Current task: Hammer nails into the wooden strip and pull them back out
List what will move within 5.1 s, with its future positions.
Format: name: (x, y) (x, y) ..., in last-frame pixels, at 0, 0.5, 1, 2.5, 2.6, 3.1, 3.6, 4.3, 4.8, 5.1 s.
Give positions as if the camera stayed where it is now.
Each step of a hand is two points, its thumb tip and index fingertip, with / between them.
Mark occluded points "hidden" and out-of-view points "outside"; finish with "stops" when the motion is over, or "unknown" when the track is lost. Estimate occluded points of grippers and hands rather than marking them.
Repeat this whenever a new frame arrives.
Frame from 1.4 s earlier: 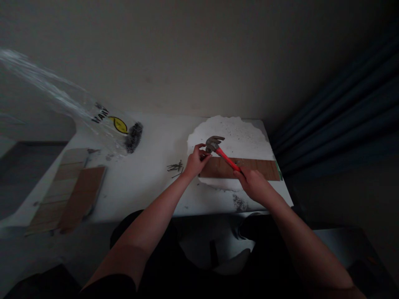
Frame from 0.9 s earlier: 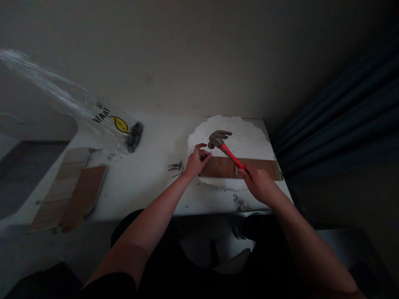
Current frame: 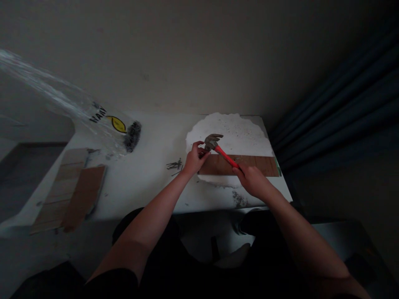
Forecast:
left hand: (210, 154)/(204, 144) (210, 154)/(205, 144) (209, 154)/(204, 144) (206, 155)/(205, 145) (205, 155)/(204, 144) (202, 155)/(203, 144) stops

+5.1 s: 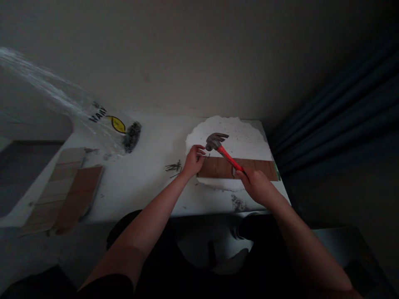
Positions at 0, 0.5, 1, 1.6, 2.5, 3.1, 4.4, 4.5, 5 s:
left hand: (201, 158)/(203, 149) (201, 158)/(203, 149) (201, 157)/(203, 148) (201, 158)/(203, 149) (201, 157)/(203, 149) (202, 154)/(204, 149) (202, 153)/(203, 149) (200, 150)/(201, 146) (172, 166)/(169, 165)

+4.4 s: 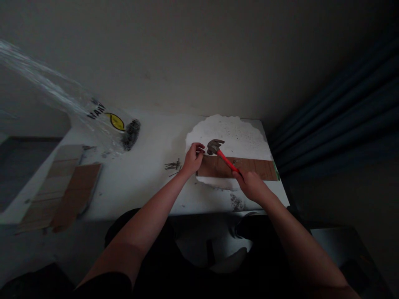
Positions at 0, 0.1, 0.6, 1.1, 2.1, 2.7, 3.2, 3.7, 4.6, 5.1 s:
claw hammer with red and black handle: (229, 164) (230, 163) (229, 165) (240, 158) (241, 163) (231, 164) (236, 161) stops
thin metal nail: hidden hidden hidden hidden (201, 150) (195, 147) (205, 149) (206, 147) (210, 154) (210, 154)
left hand: (202, 152)/(203, 148) (200, 149)/(201, 145) (172, 165)/(168, 164) (178, 167)/(178, 166) (203, 152)/(203, 152) (197, 147)/(198, 148) (206, 151)/(206, 149) (207, 149)/(206, 147) (211, 154)/(209, 153) (210, 154)/(210, 153)
right hand: (234, 173)/(234, 176) (235, 172)/(235, 176) (234, 174)/(235, 180) (240, 163)/(238, 169) (239, 169)/(240, 177) (234, 173)/(234, 177) (238, 170)/(237, 176) stops

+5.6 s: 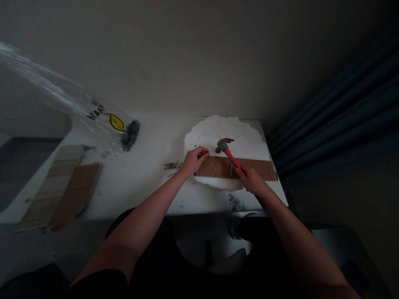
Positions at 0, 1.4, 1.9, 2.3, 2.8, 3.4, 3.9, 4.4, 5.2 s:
claw hammer with red and black handle: (235, 162) (247, 153) (243, 153) (237, 157) (239, 154) (234, 156) (234, 157) (233, 158) (237, 159)
left hand: (209, 154)/(209, 154) (210, 155)/(210, 155) (209, 155)/(210, 155) (210, 155)/(210, 155) (209, 155)/(210, 155) (209, 155)/(209, 154) (202, 153)/(206, 149) (200, 151)/(204, 148) (210, 156)/(209, 155)
right hand: (236, 169)/(235, 173) (246, 164)/(242, 166) (245, 159)/(251, 162) (240, 163)/(246, 167) (240, 162)/(246, 166) (236, 163)/(243, 166) (236, 164)/(242, 166) stops

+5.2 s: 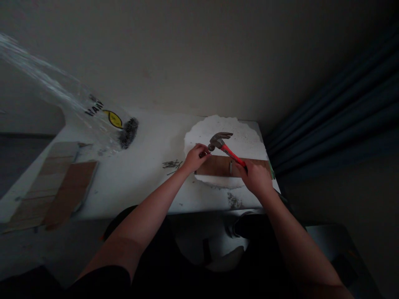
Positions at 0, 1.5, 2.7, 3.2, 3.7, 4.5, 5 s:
left hand: (210, 155)/(209, 154) (210, 154)/(209, 154) (200, 151)/(204, 147) (200, 150)/(204, 147) (208, 165)/(208, 148) unknown

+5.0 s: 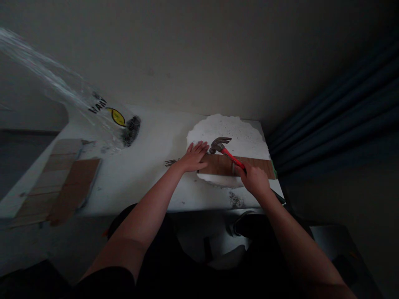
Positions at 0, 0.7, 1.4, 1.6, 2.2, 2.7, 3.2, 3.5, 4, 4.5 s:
claw hammer with red and black handle: (234, 159) (237, 159) (232, 162) (233, 161) (232, 164) (248, 160) (254, 160) (255, 160) (255, 154) (256, 155)
left hand: (208, 164)/(211, 148) (208, 168)/(206, 164) (197, 152)/(199, 148) (196, 152)/(199, 148) (182, 143)/(184, 138) (182, 162)/(179, 160) (187, 160)/(185, 160) (182, 150)/(182, 149) (212, 149)/(213, 147) (212, 150)/(213, 143)
right hand: (238, 168)/(242, 168) (239, 166)/(244, 167) (236, 169)/(240, 168) (236, 169)/(240, 169) (236, 170)/(240, 171) (250, 158)/(244, 168) (252, 158)/(250, 168) (254, 158)/(251, 168) (251, 156)/(250, 165) (254, 159)/(254, 166)

